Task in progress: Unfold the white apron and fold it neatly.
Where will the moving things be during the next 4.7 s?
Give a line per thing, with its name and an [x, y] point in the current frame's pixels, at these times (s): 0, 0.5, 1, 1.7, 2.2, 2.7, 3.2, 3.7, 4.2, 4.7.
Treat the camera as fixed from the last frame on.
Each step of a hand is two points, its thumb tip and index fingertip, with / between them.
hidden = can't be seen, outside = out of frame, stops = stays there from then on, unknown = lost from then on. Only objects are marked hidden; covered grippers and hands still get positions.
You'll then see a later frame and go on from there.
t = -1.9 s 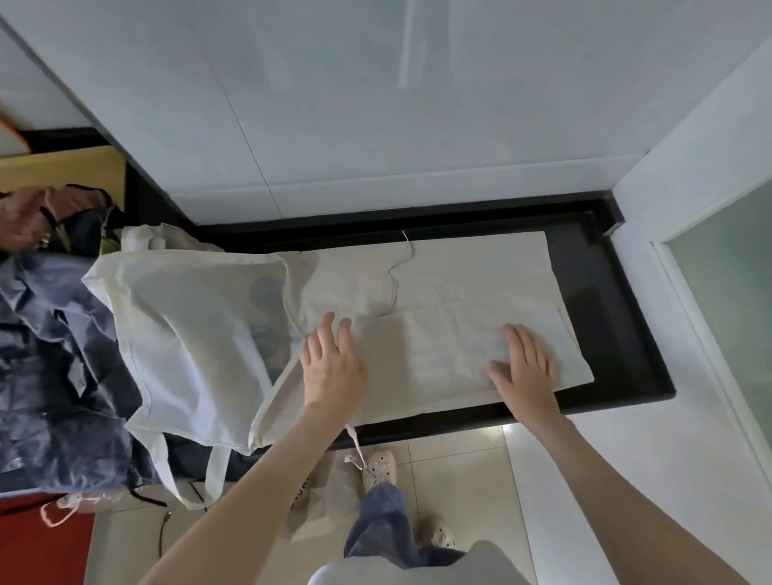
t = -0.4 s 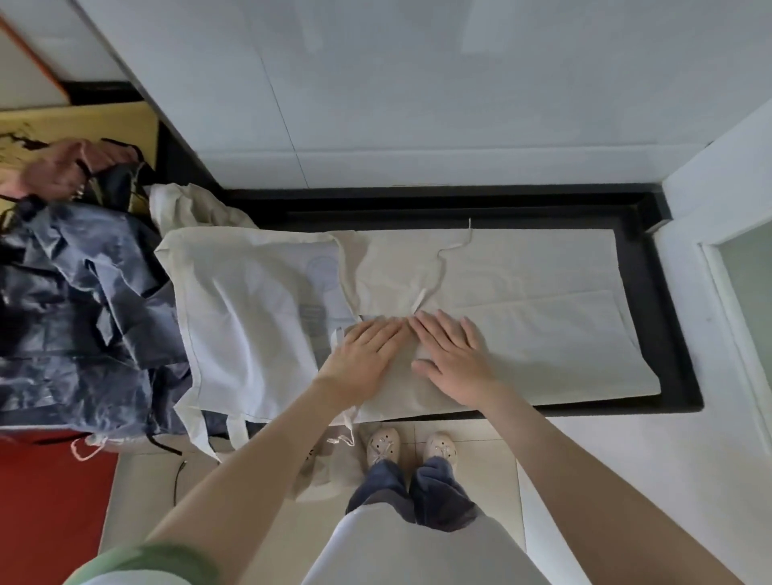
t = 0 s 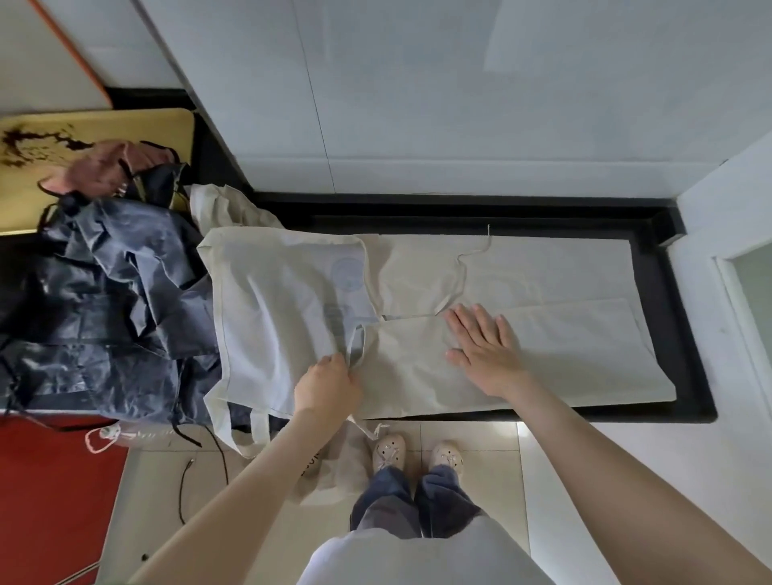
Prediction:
white apron with frying-pan print: [428, 320] [428, 321] [422, 323] [423, 322] [420, 324] [422, 326] [417, 322] [424, 323] [455, 324] [453, 322]
left hand: [345, 368]/[338, 369] [343, 353]/[347, 372] [371, 363]/[362, 381] [316, 362]/[327, 360] [331, 346]/[329, 382] [289, 350]/[280, 360] [211, 320]/[223, 343] [250, 283]/[255, 285] [334, 337]/[361, 316] [325, 242]/[327, 237]
right hand: [450, 344]/[451, 308] [347, 385]/[363, 395] [382, 368]/[374, 365] [378, 414]/[358, 357] [403, 358]/[382, 325] [411, 418]/[385, 370] [419, 403]/[396, 364] [415, 389]/[396, 352] [390, 323]/[396, 311] [381, 267]/[379, 276]

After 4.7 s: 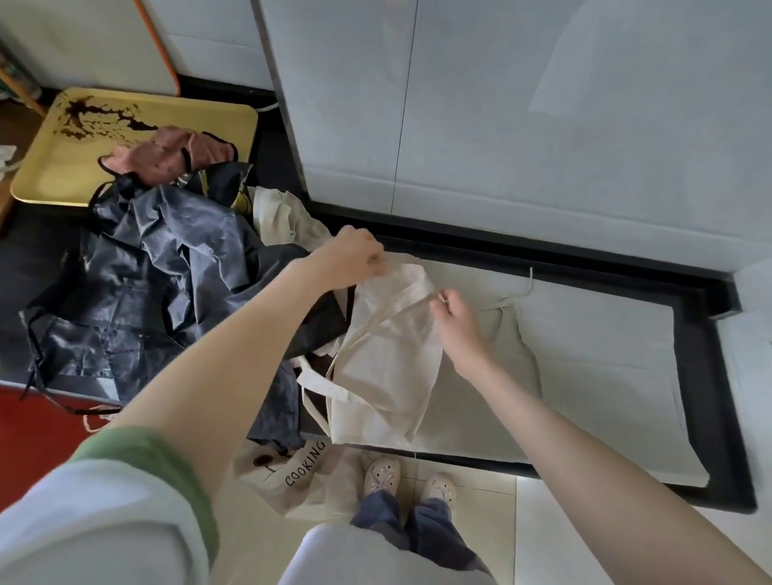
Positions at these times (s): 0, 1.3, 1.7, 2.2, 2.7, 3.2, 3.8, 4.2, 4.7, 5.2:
white apron with frying-pan print: [501, 365] [492, 357] [507, 361] [536, 371] [523, 364] [520, 363] [521, 367] [531, 363] [522, 375] [504, 371]
left hand: [380, 263]/[380, 257] [337, 323]/[333, 327] [367, 325]/[348, 303] [429, 346]/[412, 313] [395, 312]/[395, 291] [376, 313]/[377, 315] [356, 334]/[350, 308] [393, 412]/[377, 379] [321, 437]/[347, 431] [318, 444]/[328, 432]
right hand: [434, 297]/[429, 305] [491, 314]/[473, 326] [544, 368]/[548, 364] [444, 335]/[477, 275] [360, 254]/[382, 254] [410, 229]/[408, 220] [435, 324]/[460, 306] [412, 405]/[410, 372] [443, 421]/[417, 410] [416, 430]/[422, 410]

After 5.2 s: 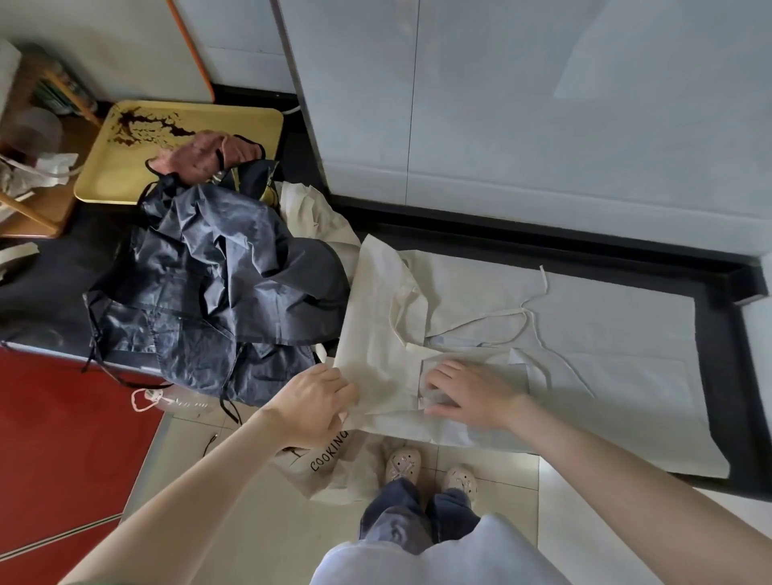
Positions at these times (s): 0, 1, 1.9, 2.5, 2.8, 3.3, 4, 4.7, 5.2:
white apron with frying-pan print: [513, 352] [513, 360] [518, 356] [532, 362] [563, 369] [569, 362] [555, 340] [559, 342] [553, 351]
left hand: [335, 416]/[345, 405] [410, 334]/[405, 305] [437, 306]/[424, 282] [435, 257]/[435, 264] [449, 244]/[433, 256] [430, 269]/[427, 267] [404, 211]/[398, 214] [413, 397]/[412, 330] [371, 374]/[389, 332]
right hand: [427, 406]/[434, 389] [513, 336]/[519, 300] [540, 300]/[550, 312] [528, 333]/[530, 285] [587, 349]/[579, 295] [472, 268]/[465, 239] [493, 250]/[475, 223] [446, 312]/[462, 315] [439, 327]/[442, 330]

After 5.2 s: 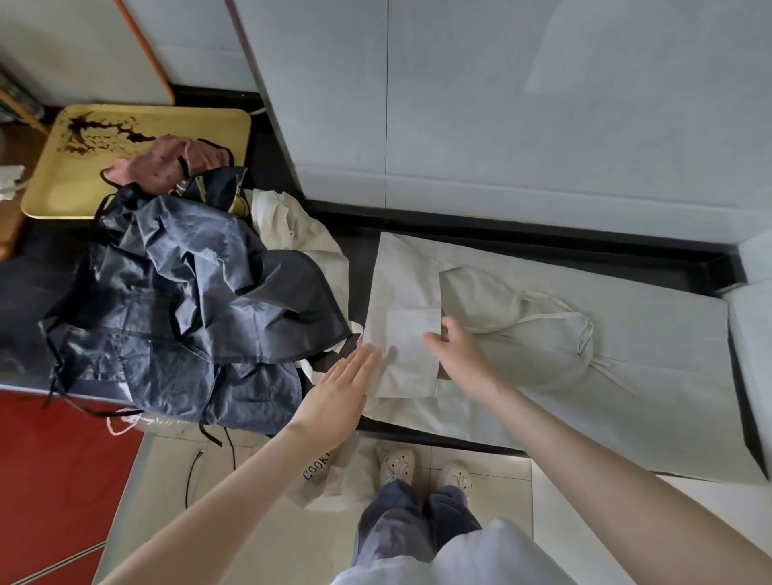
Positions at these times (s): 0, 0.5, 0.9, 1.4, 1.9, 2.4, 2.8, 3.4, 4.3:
white apron with frying-pan print: [543, 356] [538, 356] [544, 352] [541, 352] [541, 352] [538, 357] [541, 356] [536, 351] [519, 339]
left hand: [358, 390]/[374, 345] [340, 393]/[370, 357] [374, 359]/[378, 344] [356, 357]/[353, 367] [421, 296]/[421, 251] [442, 280]/[431, 246] [436, 271]/[427, 267] [425, 258]/[420, 258] [388, 266]/[400, 257]
right hand: [426, 336]/[429, 339] [415, 364]/[422, 362] [404, 376]/[399, 338] [420, 396]/[414, 351] [505, 335]/[509, 302] [548, 317]/[547, 314] [517, 328]/[500, 276] [491, 325]/[483, 323] [589, 346]/[595, 349]

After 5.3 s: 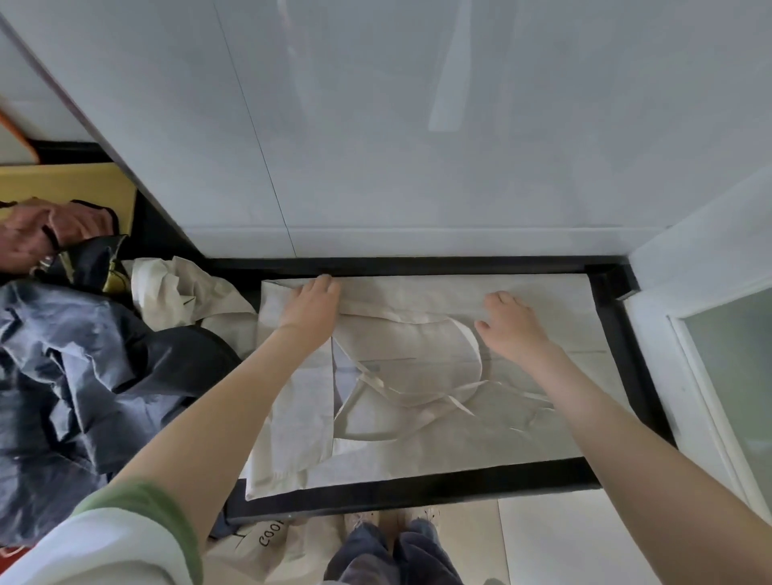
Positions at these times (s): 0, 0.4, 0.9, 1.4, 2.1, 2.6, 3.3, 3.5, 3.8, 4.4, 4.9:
white apron with frying-pan print: [434, 376] [442, 369] [441, 368] [444, 410] [448, 336] [466, 350] [469, 339] [465, 338] [467, 340] [468, 347] [462, 344]
left hand: [325, 299]/[334, 280] [327, 299]/[322, 280] [334, 317]/[319, 280] [317, 321]/[297, 310] [281, 294]/[300, 277] [316, 324]/[340, 295] [334, 326]/[352, 296] [331, 325]/[351, 295] [331, 315]/[352, 286] [328, 330]/[355, 295] [333, 354]/[345, 333]
right hand: [480, 318]/[484, 298] [443, 311]/[433, 273] [455, 308]/[430, 276] [454, 314]/[430, 292] [526, 297]/[508, 282] [434, 383]/[418, 362] [475, 337]/[479, 317] [478, 331]/[476, 326] [482, 317]/[473, 321] [410, 442]/[392, 444] [409, 362]/[408, 363]

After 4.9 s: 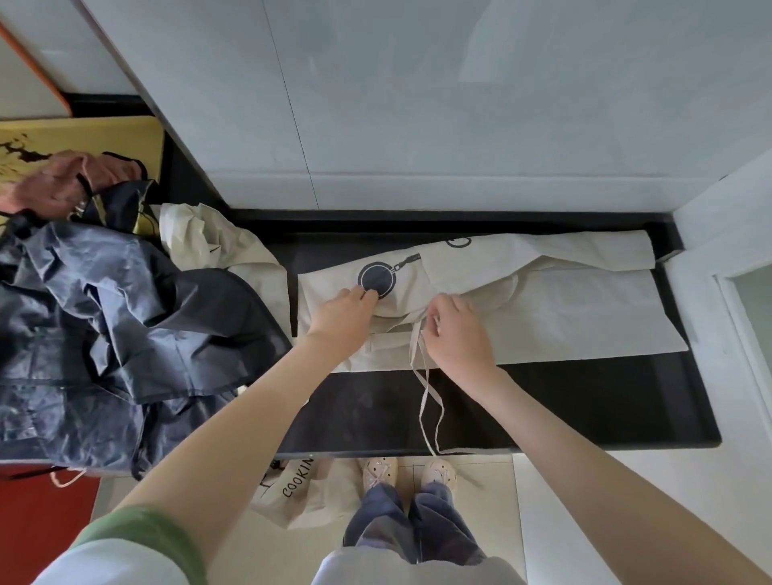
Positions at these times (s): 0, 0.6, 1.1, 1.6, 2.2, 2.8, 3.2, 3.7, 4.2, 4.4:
white apron with frying-pan print: [489, 302] [488, 302] [483, 302] [490, 299] [480, 310] [488, 338] [496, 347] [493, 345] [499, 363] [476, 337]
left hand: [356, 310]/[368, 290] [362, 296]/[367, 273] [371, 330]/[374, 286] [360, 315]/[369, 290] [300, 338]/[346, 291] [379, 311]/[377, 281] [415, 355]/[409, 315] [400, 308]/[389, 304] [402, 317]/[388, 327] [384, 275]/[385, 260]
right hand: [432, 318]/[431, 319] [407, 302]/[412, 306] [455, 219]/[462, 222] [391, 378]/[390, 385] [499, 290]/[481, 257] [485, 374]/[430, 345] [460, 343]/[447, 305] [446, 345]/[439, 316] [478, 308]/[483, 309] [478, 291]/[479, 288]

